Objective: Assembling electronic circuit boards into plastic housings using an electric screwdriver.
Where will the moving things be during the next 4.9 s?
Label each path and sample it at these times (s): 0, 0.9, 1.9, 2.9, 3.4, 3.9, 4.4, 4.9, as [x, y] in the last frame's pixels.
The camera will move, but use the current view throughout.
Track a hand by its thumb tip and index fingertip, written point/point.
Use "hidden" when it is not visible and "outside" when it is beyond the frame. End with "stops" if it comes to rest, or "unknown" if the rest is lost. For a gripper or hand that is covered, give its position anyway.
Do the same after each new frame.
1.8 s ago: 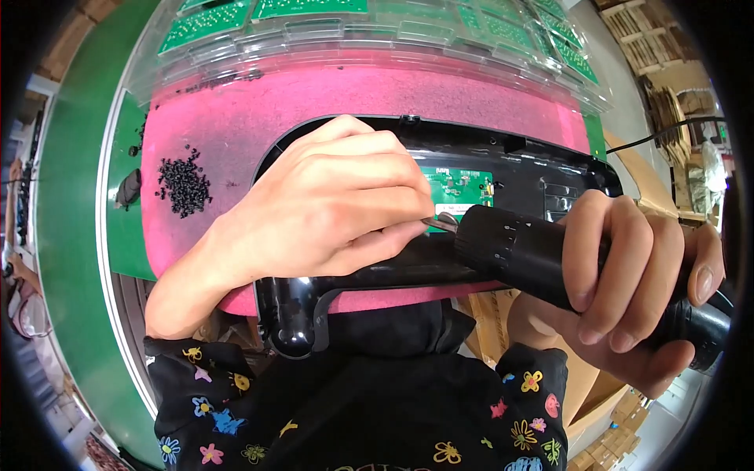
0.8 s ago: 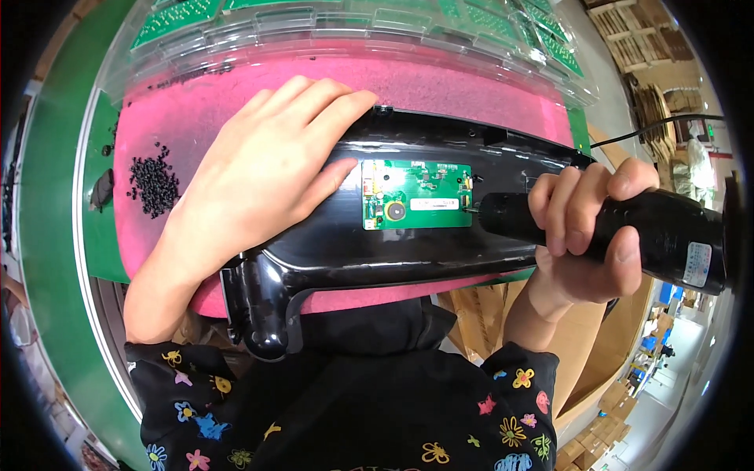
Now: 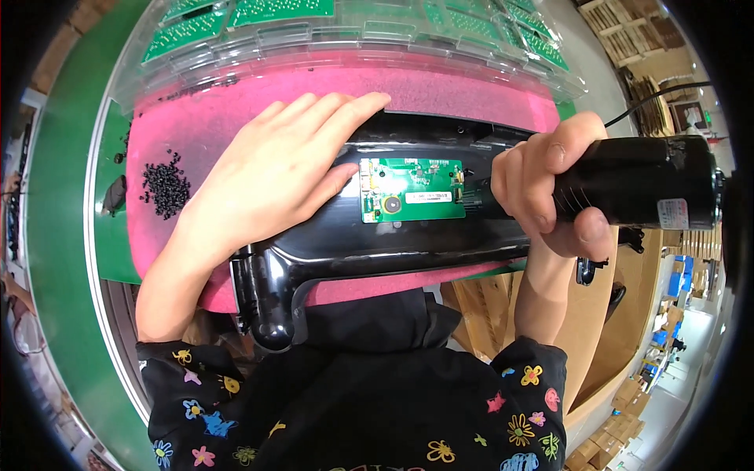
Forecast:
black electric screwdriver: [601, 183] [524, 78] stops
black housing with circuit board: [406, 203] [421, 200] [446, 215] [12, 227] [24, 269] [39, 306] [58, 338] [58, 338]
black plastic housing: hidden hidden hidden [612, 268] [609, 240] [659, 279] [565, 245] [440, 189]
left hand: [344, 169]/[378, 97] [325, 137]/[313, 126] [328, 172]/[319, 155] [43, 312]/[42, 290] [31, 306]/[31, 287] [45, 163]/[54, 130] [408, 145]/[407, 105] [345, 137]/[359, 111]

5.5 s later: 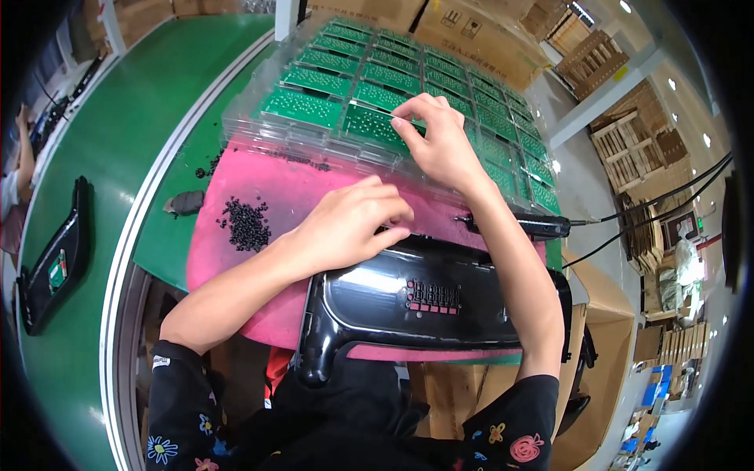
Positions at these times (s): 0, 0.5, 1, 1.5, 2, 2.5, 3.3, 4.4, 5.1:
black electric screwdriver: [524, 225] [524, 225] [524, 225] [524, 225] [524, 225] [524, 225] [524, 225] [548, 215] [530, 236]
green circuit board: [379, 126] [466, 234] [440, 331] [431, 343] [440, 293] [439, 290] [431, 291] stops
left hand: [399, 235]/[405, 217] [414, 257]/[413, 196] [393, 346]/[441, 294] [368, 344]/[401, 306] [382, 313]/[407, 269] [377, 311]/[401, 264] [381, 274]/[390, 244] [234, 208]/[247, 191] [348, 204]/[356, 191]
right hand: [399, 121]/[398, 113] [482, 254]/[488, 240] [466, 344]/[476, 326] [458, 384]/[472, 341] [465, 326]/[477, 287] [462, 321]/[473, 284] [479, 322]/[489, 271] [579, 210]/[570, 182] [581, 234]/[574, 198]

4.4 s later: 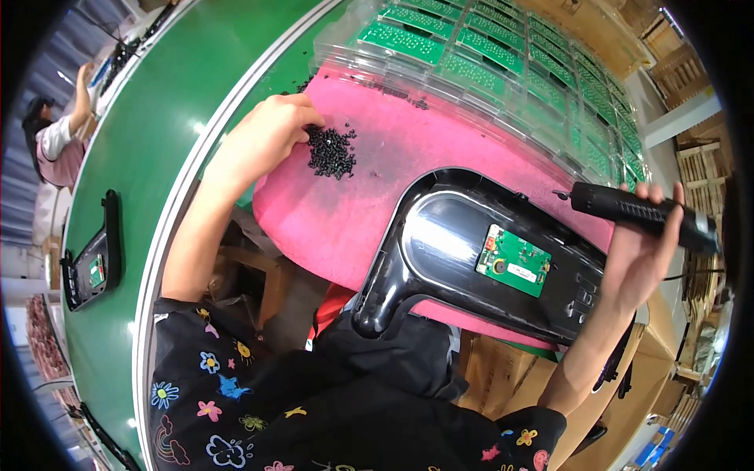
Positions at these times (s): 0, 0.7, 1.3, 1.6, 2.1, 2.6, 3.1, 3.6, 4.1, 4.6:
black electric screwdriver: [642, 213] [628, 229] [635, 287] [630, 298] [625, 303] [622, 309] [622, 314] [627, 316] [639, 300] [638, 273]
small black screws: [313, 132] hidden hidden [512, 251] [504, 248] [502, 248] [506, 253] hidden hidden hidden
left hand: [302, 136]/[320, 120] [436, 140]/[447, 127] [503, 238]/[514, 230] [503, 252]/[515, 241] [502, 252]/[521, 241] [499, 251]/[512, 245] [498, 256]/[511, 247] [492, 255]/[516, 243] [463, 241]/[491, 244] [440, 235]/[474, 243]
right hand: [676, 214]/[671, 180] [682, 240]/[681, 194] [685, 312]/[696, 261] [677, 341]/[697, 286] [664, 359]/[697, 301] [648, 384]/[693, 327] [653, 388]/[694, 337] [652, 390]/[693, 335] [673, 330]/[673, 270] [646, 268]/[635, 229]

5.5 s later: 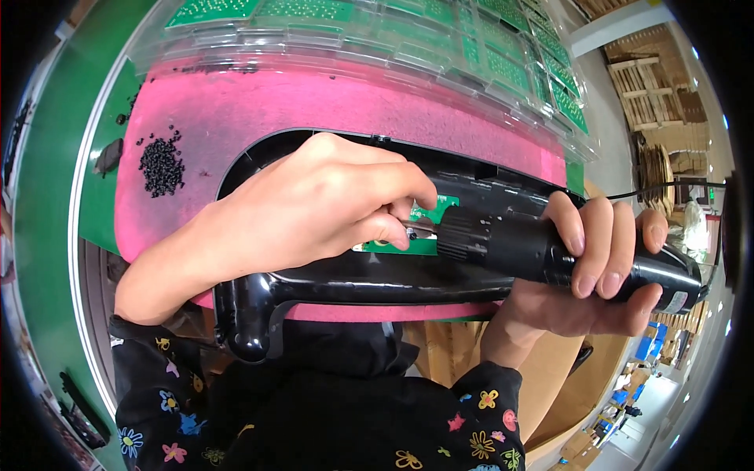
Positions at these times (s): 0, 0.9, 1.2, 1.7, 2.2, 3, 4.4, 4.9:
black electric screwdriver: [563, 253] [541, 234] [539, 230] [548, 209] [551, 171] [568, 241] [552, 276] [577, 276]
left hand: [406, 247]/[421, 202] [378, 117]/[375, 115] [385, 125]/[361, 120] [382, 131]/[367, 113] [378, 151]/[366, 128] [392, 218]/[397, 195] [385, 213]/[377, 189] [392, 247]/[408, 198]
right hand: [657, 312]/[665, 239] [590, 261]/[609, 178] [563, 251]/[592, 165] [486, 207]/[545, 103] [473, 160]/[496, 89] [661, 267]/[662, 195] [533, 361]/[565, 241] [660, 370]/[686, 251]

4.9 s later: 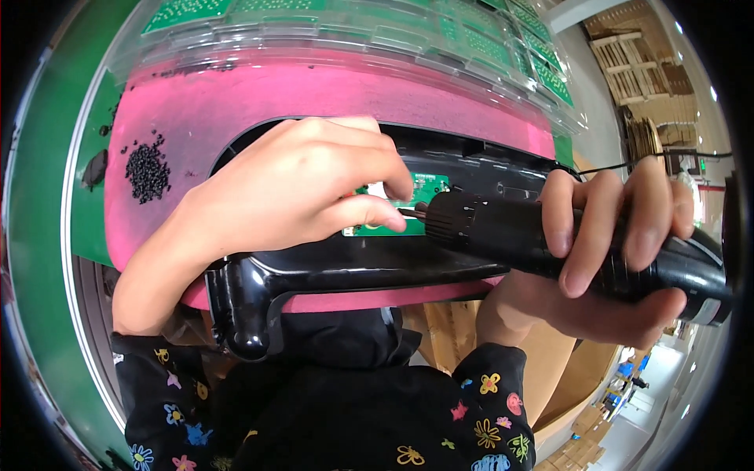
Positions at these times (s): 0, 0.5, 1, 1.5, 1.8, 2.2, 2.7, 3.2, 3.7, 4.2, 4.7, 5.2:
black electric screwdriver: [571, 247] [591, 218] [591, 225] [587, 199] [527, 106] [497, 122] stops
black plastic housing: [389, 224] [389, 224] [389, 224] [389, 213] [404, 218] [421, 224] [139, 131] [25, 213] hidden hidden hidden hidden
green circuit board: [397, 205] [397, 205] [397, 205] [392, 202] [397, 211] [389, 218] [101, 133] [18, 242] hidden hidden hidden hidden
black plastic housing: hidden hidden hidden hidden hidden hidden [580, 285] [581, 278] [610, 271] [535, 315] [409, 231] [404, 221]
left hand: [379, 233]/[391, 181] [347, 127]/[339, 91] [335, 125]/[370, 93] [331, 129]/[336, 107] [325, 140]/[311, 118] [309, 152]/[300, 137] [35, 179]/[32, 158] [20, 251]/[25, 232] unknown
right hand: [668, 338]/[684, 213] [694, 288]/[652, 181] [661, 321]/[629, 220] [682, 245]/[636, 166] [585, 91]/[577, 85] [622, 200]/[646, 186] [574, 293]/[593, 286] [516, 354]/[522, 343] [641, 286]/[638, 282] [430, 360]/[454, 355] [494, 79]/[494, 55] [558, 86]/[540, 52]

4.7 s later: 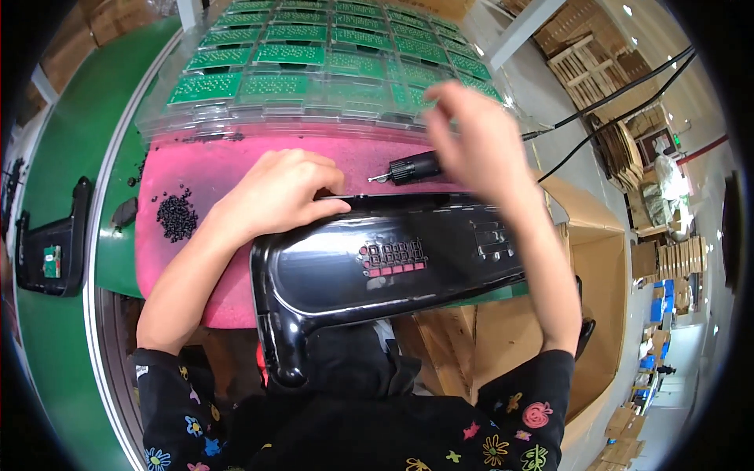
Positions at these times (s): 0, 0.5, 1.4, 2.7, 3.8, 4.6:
green circuit board: [489, 114] [487, 113] [498, 105] [393, 281] [382, 249] [383, 249]
left hand: [342, 208]/[328, 192] [332, 187]/[315, 175] [327, 192]/[315, 177] [337, 295]/[361, 239] [337, 272]/[344, 219] [335, 271]/[346, 220]
right hand: [440, 127]/[438, 108] [508, 117]/[490, 91] [518, 103]/[512, 93] [437, 323]/[445, 256] [426, 268]/[434, 230] [427, 269]/[433, 231]

